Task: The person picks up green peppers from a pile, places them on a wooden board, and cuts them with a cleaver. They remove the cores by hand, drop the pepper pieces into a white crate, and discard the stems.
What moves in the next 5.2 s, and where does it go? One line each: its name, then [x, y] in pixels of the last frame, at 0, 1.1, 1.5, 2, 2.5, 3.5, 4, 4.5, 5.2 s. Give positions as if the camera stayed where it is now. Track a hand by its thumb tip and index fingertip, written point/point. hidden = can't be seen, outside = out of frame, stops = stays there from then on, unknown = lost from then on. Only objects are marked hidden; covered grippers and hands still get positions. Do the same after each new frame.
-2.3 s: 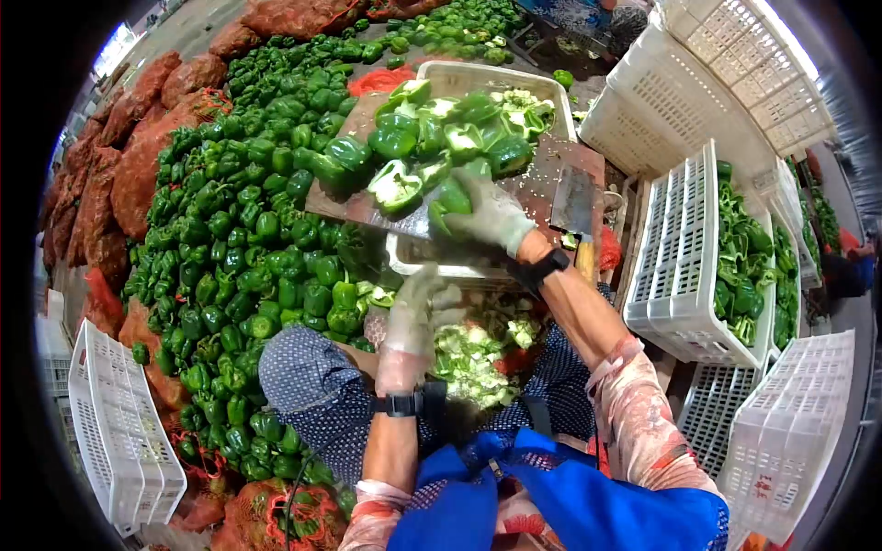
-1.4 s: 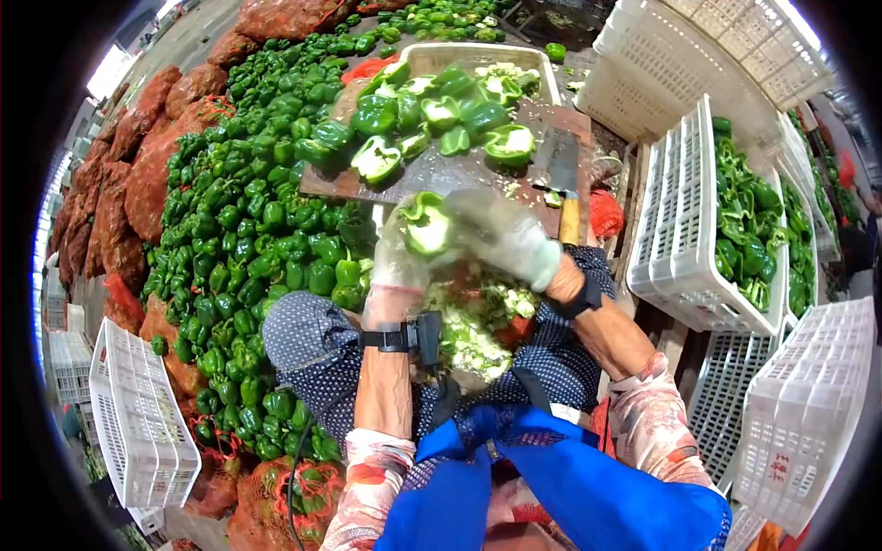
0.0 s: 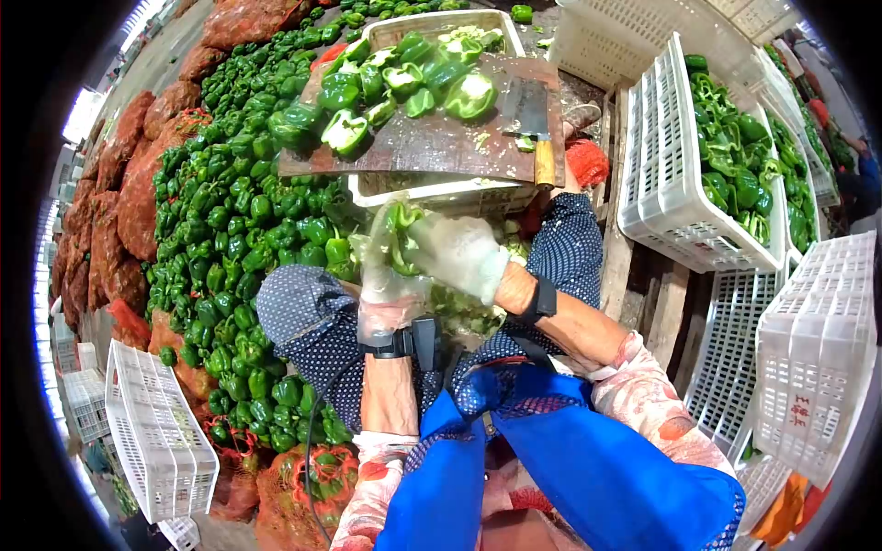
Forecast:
green pepper half: [401, 236] [427, 233] [486, 195] hidden hidden hidden hidden hidden hidden
large green pepper half: [470, 95] [470, 95] [470, 95] [470, 95] [426, 223] [423, 232] [434, 244] [433, 261] [422, 252]
left hand: [370, 235]/[399, 201] [402, 227]/[419, 200] [371, 231]/[422, 190] [404, 208]/[430, 199] [355, 216]/[408, 193] [390, 223]/[408, 183] [405, 232]/[422, 195] [400, 244]/[421, 197] [399, 237]/[412, 199]
right hand: [414, 253]/[424, 236] [440, 262]/[438, 225] [501, 210]/[489, 190] [503, 92]/[514, 78] [434, 196]/[427, 171] [425, 245]/[415, 210] [423, 259]/[411, 225] [431, 252]/[407, 234] [402, 269]/[394, 255]

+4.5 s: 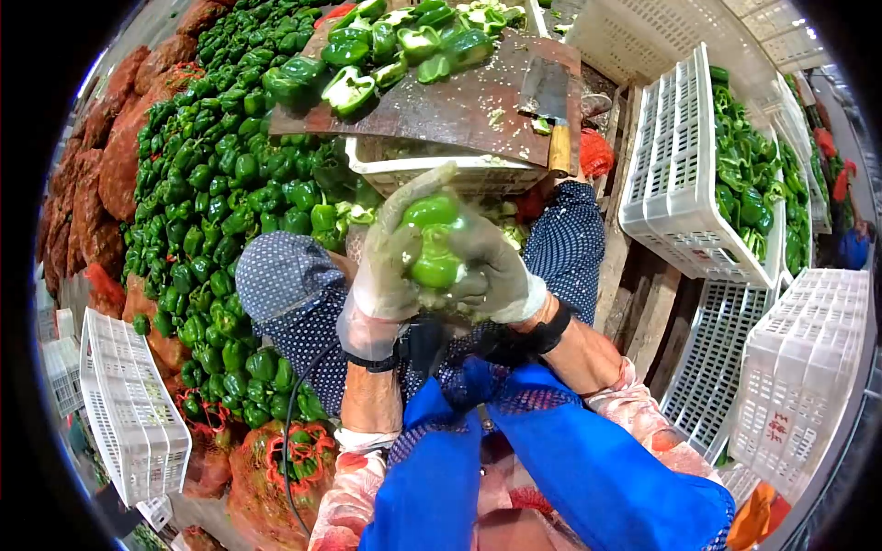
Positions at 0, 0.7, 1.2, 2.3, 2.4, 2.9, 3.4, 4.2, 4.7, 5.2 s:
large green pepper half: [434, 240] [422, 231] [424, 224] [390, 224] [387, 225] [411, 219] [419, 223] [405, 223] [436, 195] hidden
left hand: [414, 221]/[437, 169] [412, 213]/[429, 170] [418, 206]/[428, 166] [352, 202]/[411, 184] [342, 204]/[409, 186] [382, 203]/[420, 182] [416, 213]/[434, 175] [363, 207]/[407, 176] [361, 213]/[379, 179] [371, 203]/[421, 177]
right hand: [448, 234]/[418, 209] [412, 250]/[400, 232] [418, 242]/[410, 215] [454, 247]/[448, 210] [458, 230]/[454, 199] [419, 241]/[422, 228] [428, 235]/[426, 216] [465, 225]/[453, 212] [464, 237]/[440, 188] [720, 120]/[695, 102]

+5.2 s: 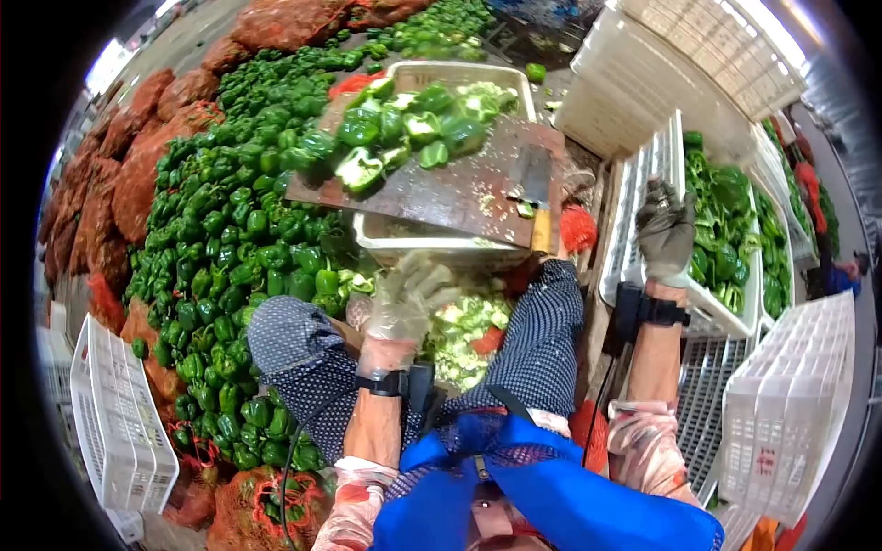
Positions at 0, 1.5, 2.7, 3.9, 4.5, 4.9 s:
dark green pepper half: [463, 134] [463, 134] [435, 263] [700, 161] hidden hidden
green pepper piece with stem: hidden hidden [478, 198] [478, 198] [453, 221] [415, 255]
left hand: [380, 275]/[422, 255] [384, 241]/[412, 243] [433, 267]/[436, 243] [401, 261]/[435, 249] [405, 254]/[430, 246] [403, 254]/[421, 233]
right hand: [682, 191]/[659, 179] [497, 109]/[510, 108] [434, 285]/[440, 274] [692, 192]/[676, 175] [466, 213]/[467, 196] [435, 271]/[436, 243]

